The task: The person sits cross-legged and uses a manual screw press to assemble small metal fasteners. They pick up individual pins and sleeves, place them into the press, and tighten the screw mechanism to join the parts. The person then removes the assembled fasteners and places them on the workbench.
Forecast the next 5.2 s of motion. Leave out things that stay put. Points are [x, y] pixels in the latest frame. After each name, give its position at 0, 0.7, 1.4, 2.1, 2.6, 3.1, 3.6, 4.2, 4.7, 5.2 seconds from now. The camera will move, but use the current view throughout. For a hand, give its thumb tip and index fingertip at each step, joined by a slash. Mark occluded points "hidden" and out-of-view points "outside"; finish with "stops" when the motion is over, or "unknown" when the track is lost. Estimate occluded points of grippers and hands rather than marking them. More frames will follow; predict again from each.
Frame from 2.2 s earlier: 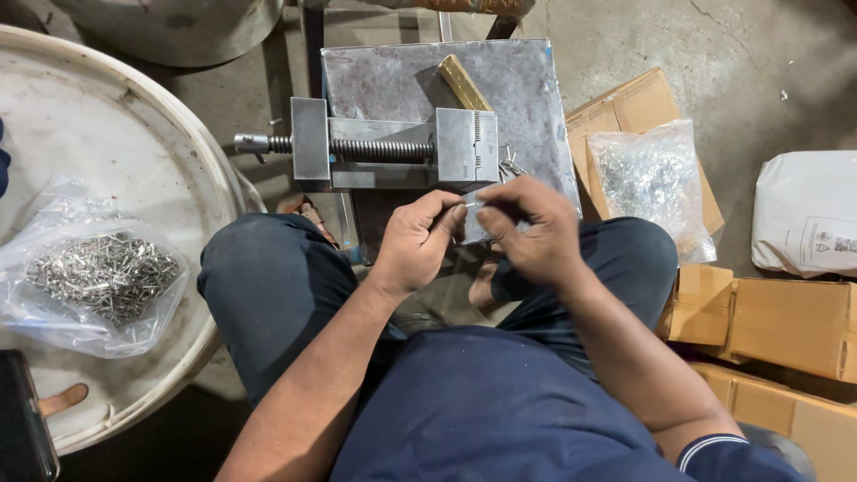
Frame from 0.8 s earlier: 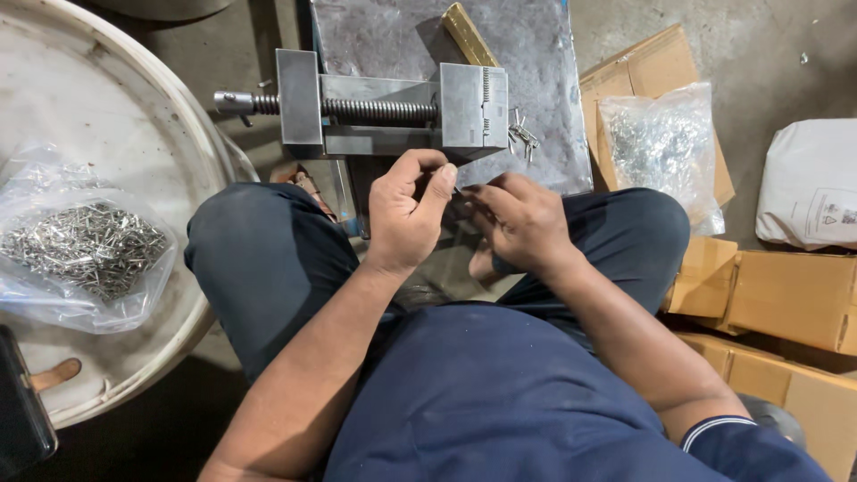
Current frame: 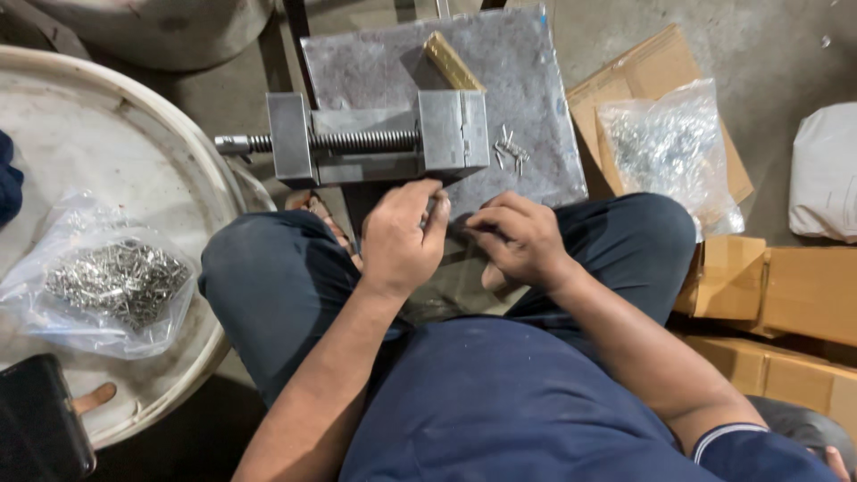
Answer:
small metal pin: [463, 226] [470, 147] hidden hidden hidden hidden hidden hidden hidden hidden
left hand: [443, 199]/[439, 182] [437, 191]/[436, 179] [423, 182]/[417, 172] [418, 178]/[407, 164] [431, 184]/[424, 181] [435, 183]/[427, 179] [441, 191]/[433, 183] [443, 193]/[434, 182] [464, 228]/[473, 208] [469, 219]/[471, 230]
right hand: [476, 231]/[475, 218] [482, 151]/[487, 147] [479, 197]/[479, 183] [480, 216]/[465, 195] [491, 199]/[487, 186] [485, 206]/[482, 188] [487, 201]/[485, 186] [488, 208]/[484, 186] [497, 200]/[495, 207] [483, 215]/[485, 206]

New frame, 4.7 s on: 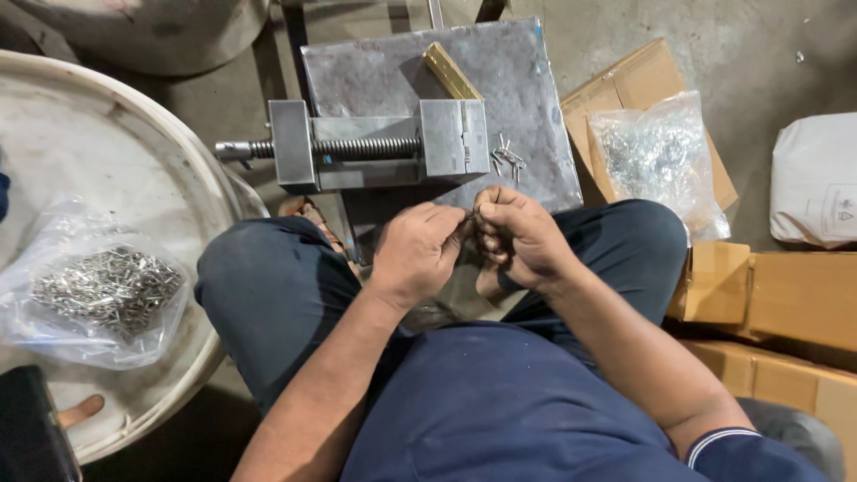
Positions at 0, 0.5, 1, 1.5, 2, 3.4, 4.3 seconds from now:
small metal pin: [471, 214] [465, 220] [465, 155] [462, 143] [460, 144] hidden hidden
left hand: [457, 234]/[465, 214] [462, 225]/[464, 236] [466, 226]/[462, 204] [471, 233]/[465, 209] [471, 231]/[465, 210] [475, 224]/[463, 218] [474, 239]/[465, 222]
right hand: [488, 207]/[486, 213] [475, 221]/[477, 212] [473, 157]/[478, 151] [473, 151]/[478, 143] [467, 157]/[470, 148] [496, 179]/[488, 160] [487, 181]/[495, 174]

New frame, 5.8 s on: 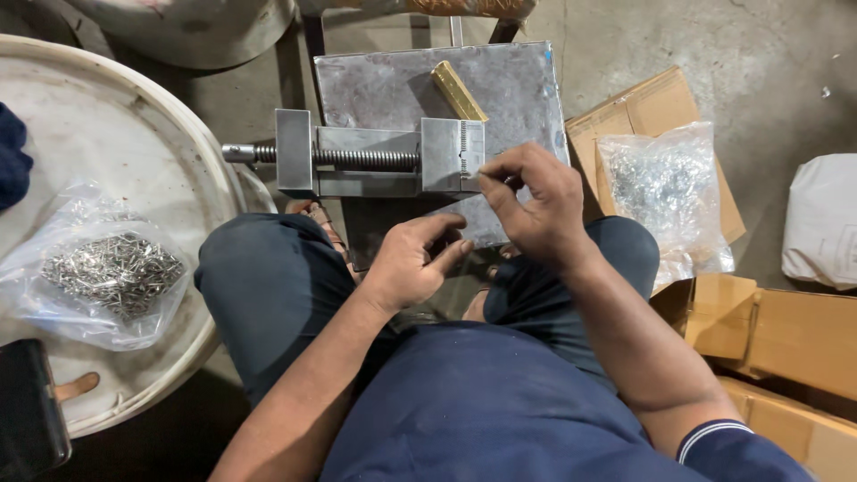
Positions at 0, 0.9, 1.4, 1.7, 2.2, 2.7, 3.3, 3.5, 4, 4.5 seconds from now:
small metal pin: hidden hidden hidden hidden [475, 234] [473, 179] [470, 172] hidden hidden hidden
left hand: [468, 247]/[464, 223] [468, 249]/[464, 226] [474, 247]/[469, 230] [478, 246]/[471, 228] [475, 243]/[471, 240] [476, 242]/[472, 221] stops
right hand: [486, 180]/[491, 172] [523, 162]/[522, 151] [514, 158]/[515, 149] [514, 150]/[522, 145] [483, 233]/[485, 229] [486, 186]/[492, 178] [483, 184]/[480, 170] [516, 166]/[517, 154] [516, 190]/[518, 179] [506, 188]/[510, 178]

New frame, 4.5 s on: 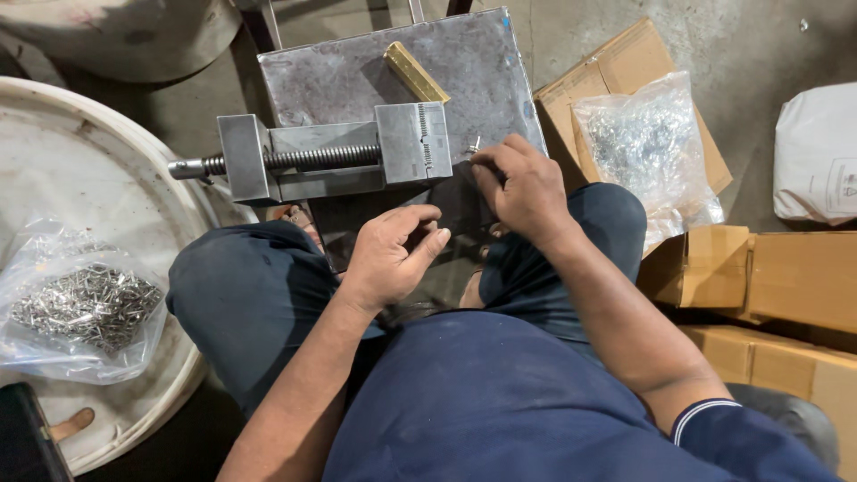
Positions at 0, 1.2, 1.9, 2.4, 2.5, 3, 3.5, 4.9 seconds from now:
small metal pin: [470, 157] [447, 216] [432, 165] [430, 161] [429, 163] [431, 163] [431, 163] hidden
right hand: [475, 169]/[477, 159] [456, 206]/[457, 204] [444, 169]/[447, 160] [438, 169]/[439, 158] [439, 173]/[437, 160] [442, 173]/[437, 160] [444, 171]/[437, 159] [475, 148]/[479, 136]

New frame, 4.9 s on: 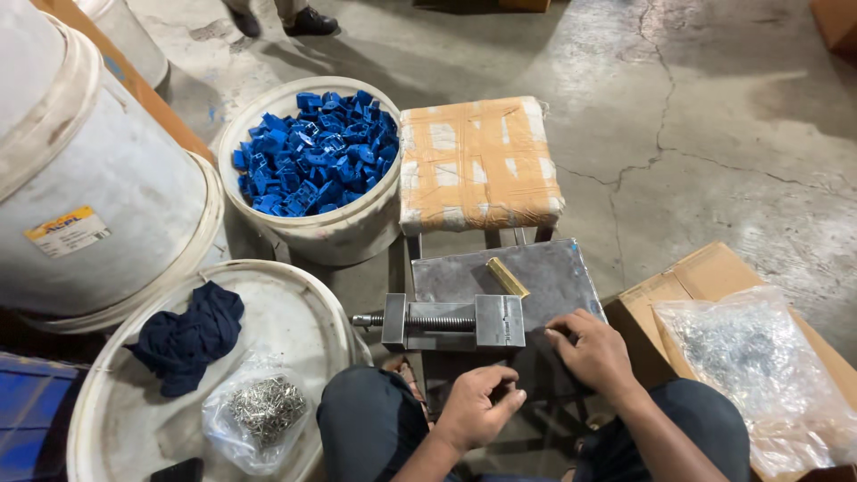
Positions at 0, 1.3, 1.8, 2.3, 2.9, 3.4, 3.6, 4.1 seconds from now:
small metal pin: hidden [518, 343] [501, 343] hidden hidden hidden hidden hidden
right hand: [549, 335]/[553, 326] [527, 348]/[530, 342] [510, 351]/[508, 342] [579, 337]/[577, 328] [563, 355]/[566, 339] [556, 354]/[555, 342] [551, 358]/[557, 349] [569, 362]/[563, 350]

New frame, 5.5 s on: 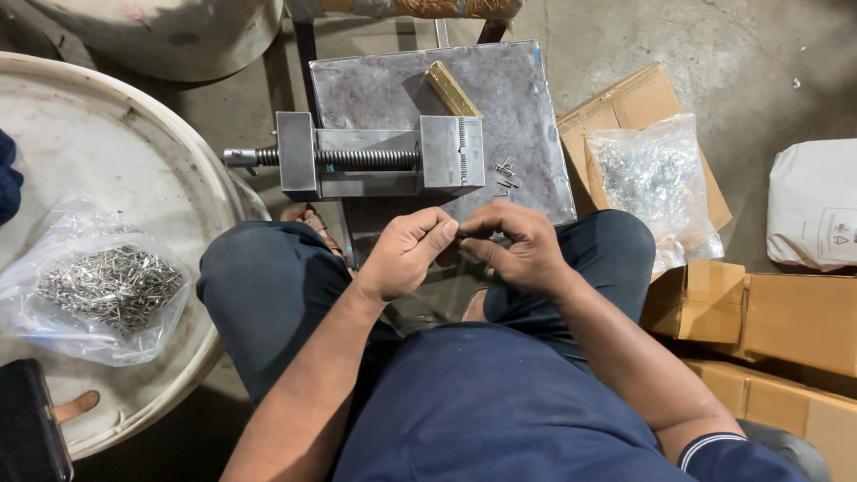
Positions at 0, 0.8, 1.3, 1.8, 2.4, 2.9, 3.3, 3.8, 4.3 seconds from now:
small metal pin: [458, 234] [459, 176] hidden hidden hidden hidden hidden hidden hidden
small metal pin: hidden hidden hidden [499, 195] [478, 214] [460, 232] [473, 184] stops
left hand: [453, 226]/[453, 244] [464, 238]/[461, 223] [464, 239]/[459, 223] [462, 240]/[457, 227] [469, 237]/[461, 219] [456, 225]/[458, 242] [461, 232]/[463, 229] [470, 238]/[466, 229] [469, 240]/[467, 227]
right hand: [467, 245]/[469, 229] [470, 183]/[470, 173] [486, 179]/[482, 162] [511, 203]/[515, 192] [496, 220]/[503, 210] [463, 247]/[470, 230] [484, 192]/[489, 185] [477, 187]/[483, 181] [475, 189]/[481, 186]

